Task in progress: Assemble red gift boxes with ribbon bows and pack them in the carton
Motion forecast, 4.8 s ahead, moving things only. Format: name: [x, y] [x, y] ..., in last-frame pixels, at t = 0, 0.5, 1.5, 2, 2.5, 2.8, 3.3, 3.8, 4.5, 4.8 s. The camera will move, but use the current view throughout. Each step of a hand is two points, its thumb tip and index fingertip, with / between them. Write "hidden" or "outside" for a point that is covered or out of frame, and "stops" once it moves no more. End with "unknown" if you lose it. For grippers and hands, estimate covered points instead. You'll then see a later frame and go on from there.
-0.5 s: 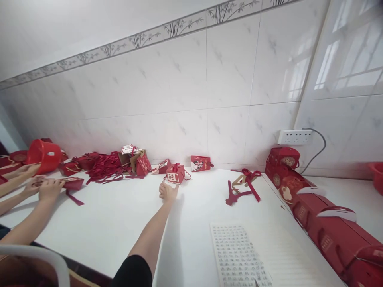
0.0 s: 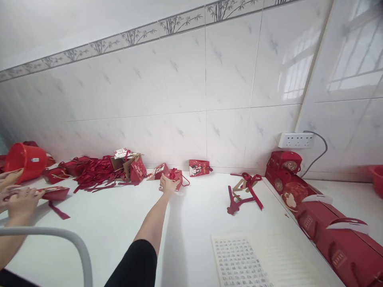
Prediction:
red gift box with ribbon bow: [175, 179] [181, 211] [193, 278] outside [196, 283] [203, 279] [204, 278] [204, 285] stops
left hand: [179, 180]/[165, 173] [173, 224]/[168, 200] [168, 284]/outside outside outside [181, 284]/[181, 283] [191, 281]/outside [190, 281]/[188, 286] [190, 281]/[192, 282] [190, 280]/[193, 281]

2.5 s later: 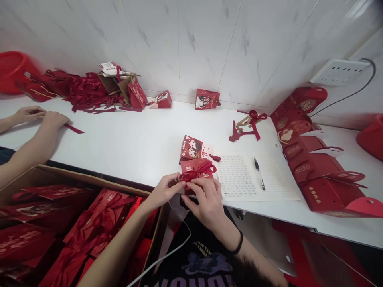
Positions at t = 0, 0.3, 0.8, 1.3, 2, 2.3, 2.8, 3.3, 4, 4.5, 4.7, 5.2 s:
left hand: [185, 181]/[182, 186] [194, 172]/[193, 172] [199, 172]/[196, 175] [199, 172]/[197, 174] [198, 172]/[200, 172] [198, 172]/[200, 172] [197, 171]/[200, 172] [199, 171]/[199, 172] [199, 169]/[198, 173] [200, 171]/[199, 172] [199, 171]/[199, 171] [184, 168]/[184, 173]
right hand: [187, 191]/[188, 185] [188, 186]/[187, 187] [191, 186]/[189, 192] [210, 182]/[208, 182] [210, 163]/[207, 161] [213, 166]/[214, 173] [214, 172]/[214, 171] [213, 181]/[217, 192] [213, 194]/[219, 203] [211, 166]/[213, 174] [209, 166]/[212, 171] [211, 166]/[213, 174]

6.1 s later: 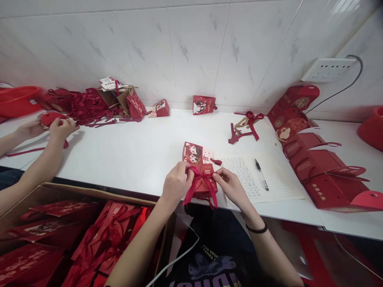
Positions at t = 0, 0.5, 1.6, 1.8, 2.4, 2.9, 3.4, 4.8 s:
left hand: [188, 169]/[190, 169] [186, 171]/[188, 172] [188, 171]/[183, 182] [187, 171]/[183, 183] [187, 172]/[183, 184] [189, 172]/[184, 183] [188, 171]/[184, 183] [200, 177]/[201, 179]
right hand: [213, 173]/[216, 180] [213, 172]/[215, 180] [210, 168]/[216, 179] [210, 168]/[217, 179] [212, 170]/[216, 180] [191, 189]/[189, 184] [189, 204]/[186, 211] [218, 199]/[216, 206]

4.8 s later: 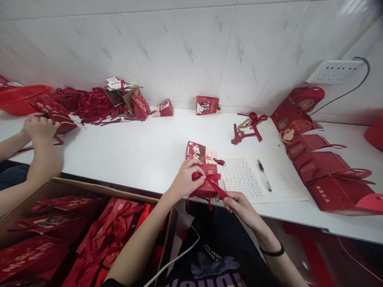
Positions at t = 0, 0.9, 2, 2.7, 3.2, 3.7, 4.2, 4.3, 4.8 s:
red gift box with ribbon bow: [205, 180] [208, 180] [208, 180] [207, 181] [207, 181] [207, 180] [208, 174] [208, 173] [209, 176]
left hand: [203, 176]/[205, 177] [204, 175]/[206, 176] [204, 175]/[206, 177] [197, 170]/[191, 177] [197, 169]/[194, 176] [197, 170]/[193, 177] [202, 174]/[205, 173] [205, 175]/[207, 176] [205, 175]/[206, 177]
right hand: [221, 198]/[218, 205] [191, 197]/[188, 210] [221, 191]/[230, 202] [216, 167]/[220, 175] [216, 169]/[221, 179] [218, 171]/[223, 176] [200, 191]/[195, 193] [200, 192]/[196, 194] [199, 200]/[195, 202]

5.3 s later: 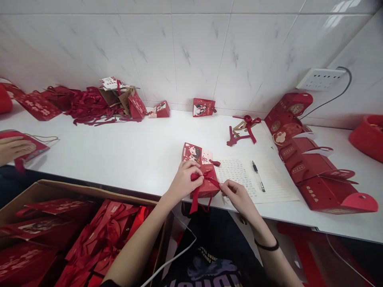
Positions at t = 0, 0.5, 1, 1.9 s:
red gift box with ribbon bow: [204, 181] [204, 180] [204, 181] [227, 183]
left hand: [201, 177]/[202, 179] [195, 170]/[195, 166] [193, 171]/[189, 178] [231, 202]/[238, 204]
right hand: [220, 182]/[225, 194] [234, 179]/[234, 188] [210, 171]/[212, 174] [221, 201]/[234, 160]

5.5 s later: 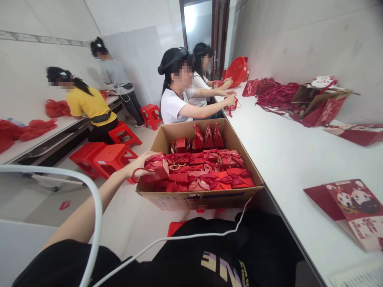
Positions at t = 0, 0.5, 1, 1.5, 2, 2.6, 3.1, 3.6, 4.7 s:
red gift box with ribbon bow: [157, 167] [153, 185] hidden hidden hidden hidden hidden hidden hidden
red and pink cartoon couple gift box: [353, 209] [353, 209] [353, 209] [353, 209] [353, 209] [353, 209] [353, 209] [353, 209] [381, 217]
left hand: [156, 171]/[159, 153] [154, 190]/[170, 173] [248, 196]/[268, 193] outside outside outside outside outside [378, 237]/outside

